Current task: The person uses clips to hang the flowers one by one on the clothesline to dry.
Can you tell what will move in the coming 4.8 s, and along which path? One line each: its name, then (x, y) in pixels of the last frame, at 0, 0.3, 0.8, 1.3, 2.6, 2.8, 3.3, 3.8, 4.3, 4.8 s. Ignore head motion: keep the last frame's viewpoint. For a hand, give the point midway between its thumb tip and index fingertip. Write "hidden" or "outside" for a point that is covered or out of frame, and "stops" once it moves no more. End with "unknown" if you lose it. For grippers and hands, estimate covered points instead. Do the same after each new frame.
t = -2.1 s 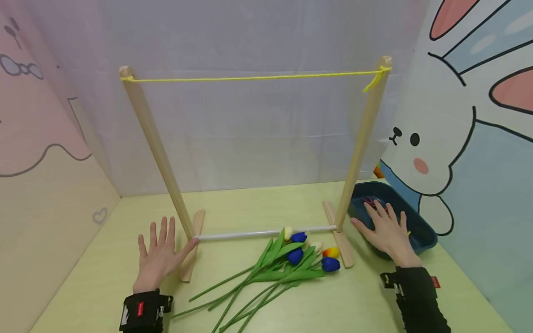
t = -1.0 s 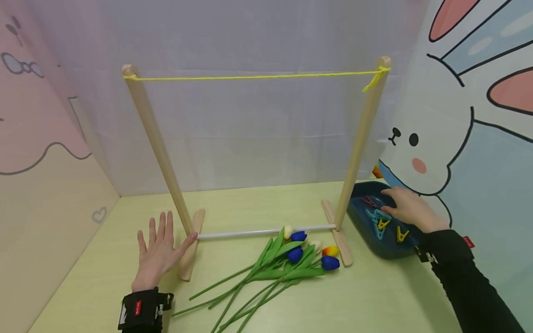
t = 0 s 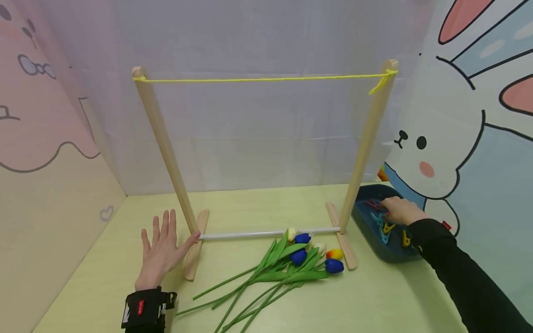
blue tulip with green stem: (277, 281) (277, 281) (277, 281) (277, 281) (277, 281) (276, 283) (273, 280) (272, 271) (264, 253) (257, 236)
teal clothespin: hidden hidden (387, 206) (387, 187) (377, 208) (379, 207) (380, 202) (387, 197) stops
left hand: (183, 222) (180, 217) (179, 209) (237, 234) (273, 295) (271, 295) (267, 289) (269, 277) (262, 260) (253, 245)
right hand: (380, 217) (382, 217) (382, 206) (384, 183) (374, 199) (374, 191) (378, 189) (389, 187) stops

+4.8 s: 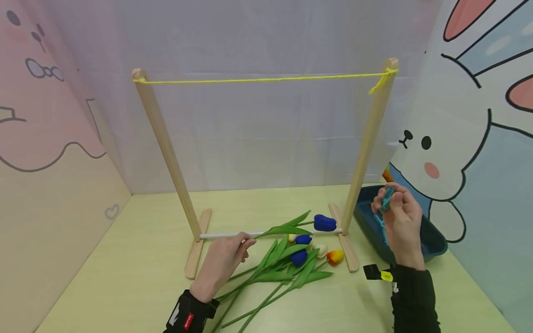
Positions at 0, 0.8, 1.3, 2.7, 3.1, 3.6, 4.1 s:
blue tulip with green stem: (257, 236) (246, 225) (223, 215) (183, 174) (186, 165) (186, 154) (188, 146)
teal clothespin: (386, 199) (380, 200) (377, 200) (337, 170) (320, 149) (289, 128) (255, 118)
left hand: (252, 245) (232, 224) (209, 216) (188, 179) (188, 167) (187, 156) (190, 149)
right hand: (389, 190) (382, 189) (379, 189) (345, 166) (328, 145) (297, 127) (261, 112)

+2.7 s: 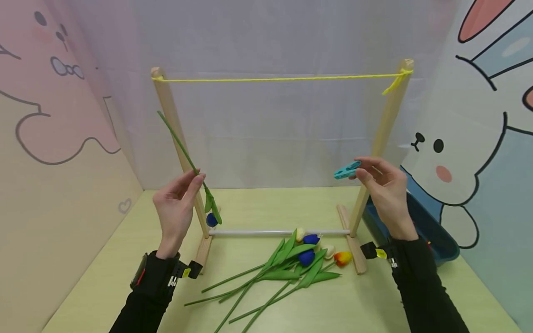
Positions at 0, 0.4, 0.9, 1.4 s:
blue tulip with green stem: (196, 170) (199, 162) (199, 151) (201, 144)
teal clothespin: (347, 170) (331, 149) (301, 128) (268, 117)
left hand: (200, 175) (201, 163) (200, 153) (203, 146)
right hand: (355, 166) (338, 145) (308, 127) (274, 111)

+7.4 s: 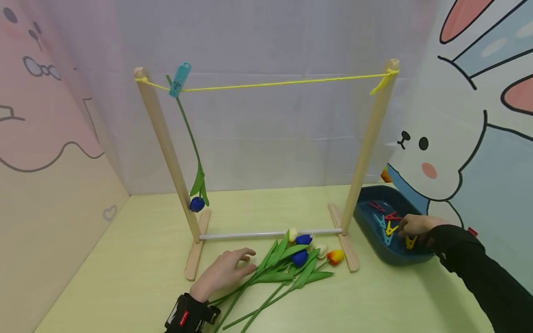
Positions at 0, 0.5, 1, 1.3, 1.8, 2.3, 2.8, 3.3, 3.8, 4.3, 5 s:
blue tulip with spread leaves: (262, 268) (262, 268) (262, 268) (262, 268) (262, 268) (262, 268) (261, 269) (260, 268) (257, 263) (253, 255) (243, 233)
yellow clothespin: (411, 241) (409, 230) (398, 197) (372, 198) (373, 207) stops
left hand: (256, 262) (255, 262) (257, 263) (258, 272) (253, 282) (253, 281) (252, 280) (252, 279) (250, 272) (245, 260) (238, 239)
right hand: (399, 232) (399, 223) (392, 188) (367, 193) (368, 198) (369, 192) (369, 190) (368, 192) (368, 194) stops

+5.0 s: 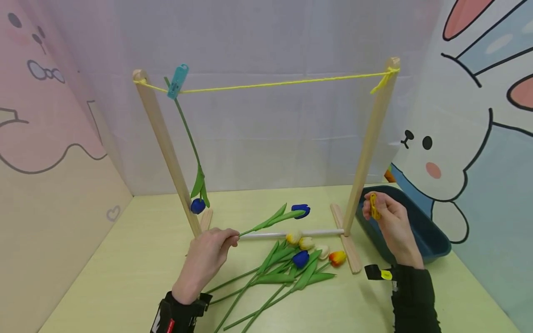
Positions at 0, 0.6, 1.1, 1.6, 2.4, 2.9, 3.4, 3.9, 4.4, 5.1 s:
blue tulip with spread leaves: (243, 234) (238, 220) (231, 213) (230, 212) (221, 214) (218, 196) (218, 184) (216, 164) (215, 156) (218, 146)
yellow clothespin: (374, 206) (377, 207) (378, 206) (377, 205) (368, 204) (357, 194) (341, 180) (315, 160) (289, 135) (259, 106)
left hand: (238, 240) (229, 224) (219, 217) (215, 215) (209, 211) (207, 195) (215, 180) (216, 161) (216, 152) (218, 140)
right hand: (370, 198) (371, 197) (373, 197) (372, 197) (364, 194) (356, 186) (342, 173) (318, 157) (295, 135) (265, 102)

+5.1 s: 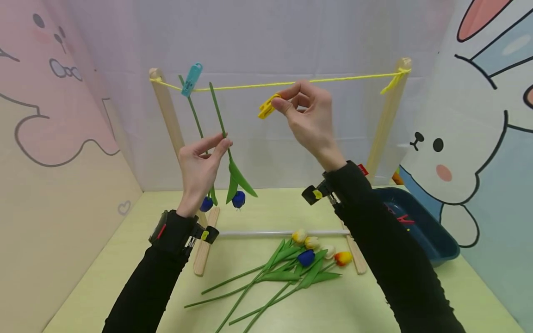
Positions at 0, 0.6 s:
yellow clothespin: (269, 105) (233, 77)
right hand: (275, 101) (238, 68)

